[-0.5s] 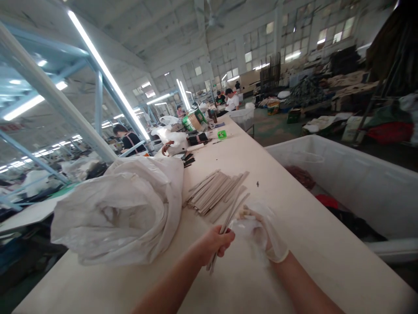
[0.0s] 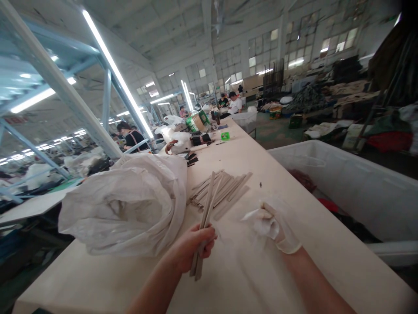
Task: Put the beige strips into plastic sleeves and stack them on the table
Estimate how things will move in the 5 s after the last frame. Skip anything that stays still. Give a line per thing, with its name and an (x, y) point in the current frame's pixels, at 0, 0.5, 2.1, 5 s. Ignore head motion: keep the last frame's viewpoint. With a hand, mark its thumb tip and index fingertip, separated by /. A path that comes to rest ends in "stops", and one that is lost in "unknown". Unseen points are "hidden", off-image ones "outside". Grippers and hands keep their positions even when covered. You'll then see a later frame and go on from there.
bunch of clear plastic sleeves: (253, 231) (249, 240) (273, 221) (289, 272)
beige strip: (206, 227) (221, 206) (239, 221) (246, 234)
beige strip: (202, 223) (219, 205) (228, 225) (239, 228)
left hand: (215, 232)/(210, 232) (231, 203)/(231, 208) (234, 235)/(236, 240) (238, 241)/(240, 252)

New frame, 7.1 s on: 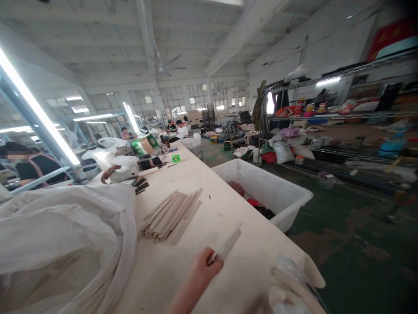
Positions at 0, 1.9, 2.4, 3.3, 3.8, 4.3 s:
bunch of clear plastic sleeves: (287, 288) hidden hidden (246, 302) (255, 284) (254, 280)
beige strip: (222, 247) (244, 238) (254, 253) (254, 236) (249, 249) (241, 248)
left hand: (217, 262)/(213, 265) (230, 250)/(230, 249) (238, 264)/(236, 261) (237, 245)/(237, 240) (244, 264)/(240, 271) (236, 266)/(236, 273)

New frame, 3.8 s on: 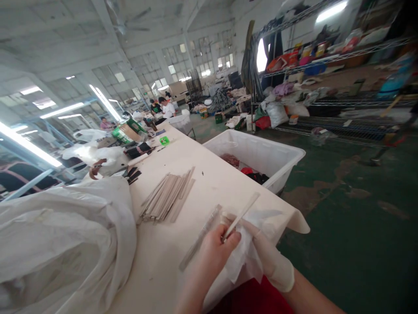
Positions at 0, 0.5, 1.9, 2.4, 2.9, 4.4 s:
bunch of clear plastic sleeves: (245, 249) (243, 246) hidden (259, 232) (254, 237) (243, 246)
beige strip: (238, 220) (230, 220) (230, 245) (226, 245) (222, 237) (203, 229)
left hand: (233, 234)/(231, 240) (226, 236)/(227, 243) (228, 263)/(232, 276) (227, 259)/(233, 272) (214, 253)/(215, 260) (223, 231)/(225, 237)

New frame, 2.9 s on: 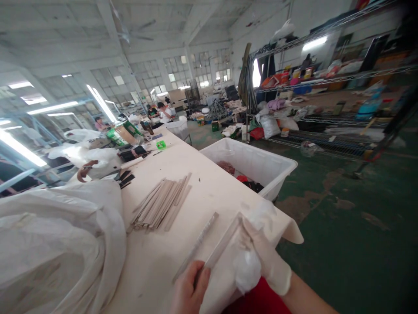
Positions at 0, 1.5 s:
bunch of clear plastic sleeves: (253, 246) (242, 256)
beige strip: (221, 246) (201, 237)
left hand: (212, 263)/(213, 271) (222, 240)/(224, 246)

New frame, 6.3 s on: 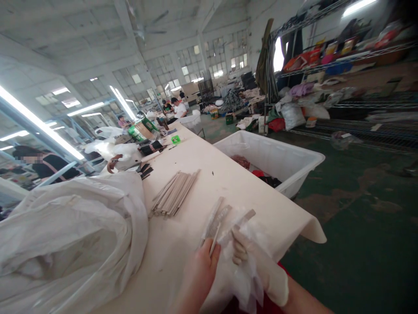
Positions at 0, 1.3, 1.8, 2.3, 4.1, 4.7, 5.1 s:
bunch of clear plastic sleeves: (245, 266) (251, 244) (257, 241) (258, 240) (251, 251) (249, 244) (255, 265)
beige strip: (235, 229) (210, 232) stops
beige strip: (214, 242) (228, 232) (229, 269) (233, 272) (228, 230) (224, 244) (207, 220)
left hand: (213, 242)/(214, 247) (236, 243)/(233, 249) (241, 254)/(243, 273) (243, 256)/(249, 277) (221, 257)/(221, 252) (222, 257)/(221, 275) (204, 227)/(203, 226)
right hand: (235, 226)/(239, 240) (237, 224)/(233, 230) (241, 218)/(247, 236) (242, 219)/(243, 235) (230, 239)/(231, 242) (233, 227)/(234, 242) (236, 229)/(235, 234)

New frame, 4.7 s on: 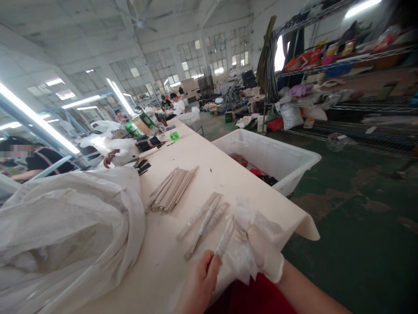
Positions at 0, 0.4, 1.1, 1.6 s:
bunch of clear plastic sleeves: (247, 242) (253, 263) (242, 277) (247, 247)
beige strip: (223, 242) (205, 219) stops
left hand: (220, 255)/(218, 273) (202, 226)/(202, 225) unknown
right hand: (231, 226)/(233, 241) (235, 228)/(234, 233) (231, 245)/(228, 260) (236, 217)/(231, 226)

